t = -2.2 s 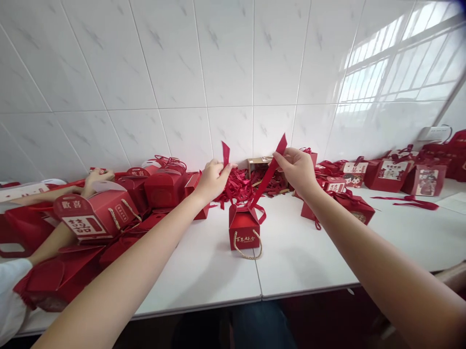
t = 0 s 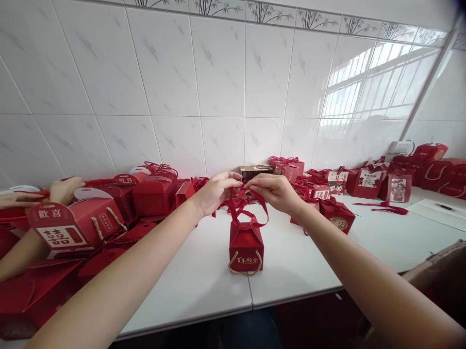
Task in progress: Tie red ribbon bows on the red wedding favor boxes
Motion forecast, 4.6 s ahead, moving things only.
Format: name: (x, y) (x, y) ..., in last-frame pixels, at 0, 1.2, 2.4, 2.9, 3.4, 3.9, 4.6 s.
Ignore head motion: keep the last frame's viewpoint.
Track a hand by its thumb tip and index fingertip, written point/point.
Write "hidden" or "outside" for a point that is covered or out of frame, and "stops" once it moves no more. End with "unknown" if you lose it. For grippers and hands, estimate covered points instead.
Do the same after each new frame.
red satin ribbon: (244, 206) (248, 232) (253, 235) (258, 221) (256, 228) (254, 224) (247, 228)
left hand: (242, 183)/(243, 178) (229, 228)/(227, 227) (245, 229)/(242, 232) (255, 224)/(257, 227) (248, 222)/(251, 227) (244, 220)/(247, 220) (235, 225)/(231, 219)
right hand: (252, 186)/(244, 190) (271, 223)/(273, 218) (267, 233)/(273, 243) (273, 220)/(270, 220) (253, 221)/(264, 234) (254, 226)/(252, 224) (250, 223)/(250, 229)

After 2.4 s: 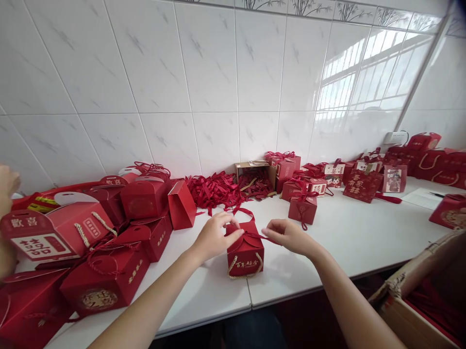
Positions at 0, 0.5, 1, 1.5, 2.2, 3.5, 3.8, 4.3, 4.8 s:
red satin ribbon: (249, 234) (254, 219) (252, 226) (250, 222) (243, 227) (235, 230) (238, 229) (248, 220) (242, 221)
left hand: (241, 228)/(238, 231) (252, 222)/(253, 225) (243, 221)/(247, 226) (240, 218)/(243, 218) (231, 224)/(226, 218) (225, 225)/(210, 236) (238, 216)/(229, 230) (260, 196)/(261, 199) (242, 235)/(247, 227)
right hand: (263, 231)/(270, 241) (270, 218)/(266, 218) (249, 219)/(260, 233) (249, 224)/(248, 223) (246, 221)/(246, 227) (244, 228)/(238, 232) (244, 229)/(240, 230) (242, 227)/(244, 237) (247, 226)/(246, 237)

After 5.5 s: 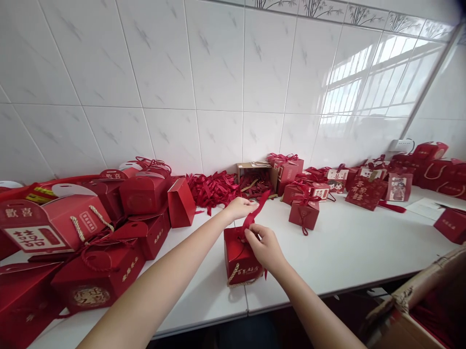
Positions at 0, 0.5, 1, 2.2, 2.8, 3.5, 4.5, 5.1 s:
small red favor box with gold lettering and rope handles: (242, 257) (244, 262) (243, 261) (238, 265) (241, 273) (238, 266) (237, 271) (240, 275)
red satin ribbon: (249, 221) (248, 228) (241, 234) (244, 236) (248, 243) (243, 247) (232, 248) (237, 254)
left hand: (263, 201)/(254, 211) (246, 234)/(247, 236) (239, 235)/(243, 234) (242, 235)/(241, 239) (245, 243)/(245, 247) (238, 243)/(240, 245) (231, 243)/(234, 242) (233, 260)/(229, 255)
right hand: (246, 231)/(253, 242) (247, 230)/(252, 230) (245, 237)/(241, 233) (244, 235)/(239, 240) (256, 242)/(254, 241) (251, 271)/(252, 278) (246, 254)/(227, 259) (248, 256)/(230, 267)

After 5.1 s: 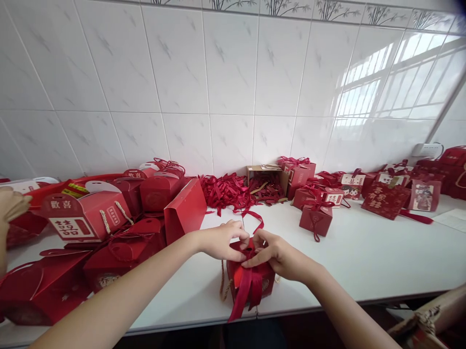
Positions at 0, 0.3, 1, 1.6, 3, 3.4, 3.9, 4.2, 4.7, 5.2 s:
small red favor box with gold lettering and rope handles: (250, 274) (250, 275) (250, 277) (251, 275) (249, 279) (248, 281) (245, 276) (249, 278) (250, 255) (343, 212)
red satin ribbon: (248, 254) (251, 252) (249, 251) (251, 249) (251, 250) (252, 251) (250, 255) (251, 254) (253, 235) (346, 200)
left hand: (244, 259)/(241, 254) (250, 254)/(243, 255) (254, 247)/(249, 249) (256, 247)/(239, 252) (248, 253)/(250, 248) (253, 249)/(247, 250) (252, 253)/(241, 256) (255, 250)/(244, 254) (239, 227)/(238, 226) (239, 235)/(237, 222)
right hand: (259, 257)/(242, 266) (262, 256)/(242, 267) (259, 250)/(249, 254) (265, 240)/(265, 246) (262, 247)/(255, 252) (261, 248)/(256, 252) (262, 246)/(271, 257) (264, 242)/(269, 254) (257, 263)/(255, 234) (291, 219)/(299, 205)

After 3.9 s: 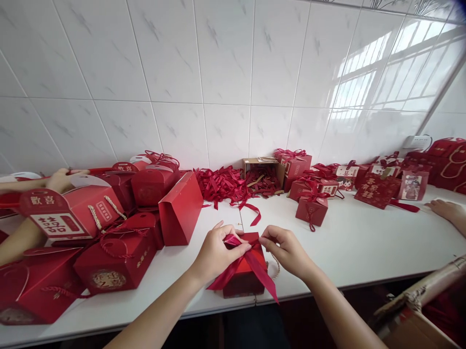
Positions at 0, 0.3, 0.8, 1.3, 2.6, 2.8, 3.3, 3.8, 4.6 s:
small red favor box with gold lettering and rope handles: (243, 268) (248, 270) (247, 248) (338, 203) stops
red satin ribbon: (248, 247) (249, 246) (250, 228) (342, 191) stops
left hand: (250, 245)/(238, 249) (253, 243)/(241, 246) (236, 220)/(235, 220) (236, 228)/(234, 216) (239, 220)/(237, 211) (239, 216)/(236, 208) (240, 216)/(241, 215) (240, 216)/(241, 215) (248, 231)/(247, 233)
right hand: (260, 238)/(268, 248) (261, 234)/(267, 246) (255, 255)/(253, 227) (287, 211)/(295, 197) unknown

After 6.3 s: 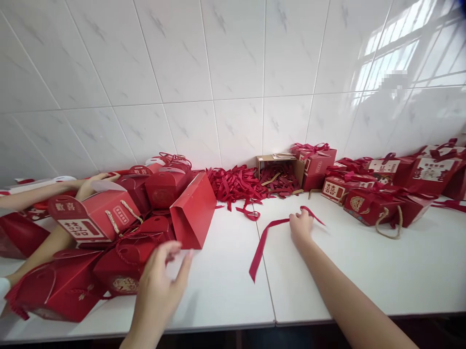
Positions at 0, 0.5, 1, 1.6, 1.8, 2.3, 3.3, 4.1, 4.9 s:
red satin ribbon: (274, 223) (261, 233) (256, 236) (274, 241) stops
plain red tapered favor box: (194, 210) (222, 225) (245, 209) (254, 190) (257, 186) (262, 187) (266, 212) stops
white wedding card with cartoon couple: hidden hidden hidden hidden hidden (275, 153) (272, 185) (268, 201) (267, 202)
left hand: (193, 254)/(181, 251) (215, 210)/(195, 193) (240, 192)/(219, 173) (250, 174)/(248, 170) (252, 170)/(250, 168) (257, 172)/(255, 171) (257, 190)/(255, 187) unknown
right hand: (291, 212)/(295, 205) (273, 210)/(273, 201) (255, 194)/(257, 189) (270, 178)/(265, 178) (279, 175)/(273, 175) (276, 155)/(275, 152) (280, 187)/(277, 183) (274, 194)/(273, 186) (271, 192)/(275, 194)

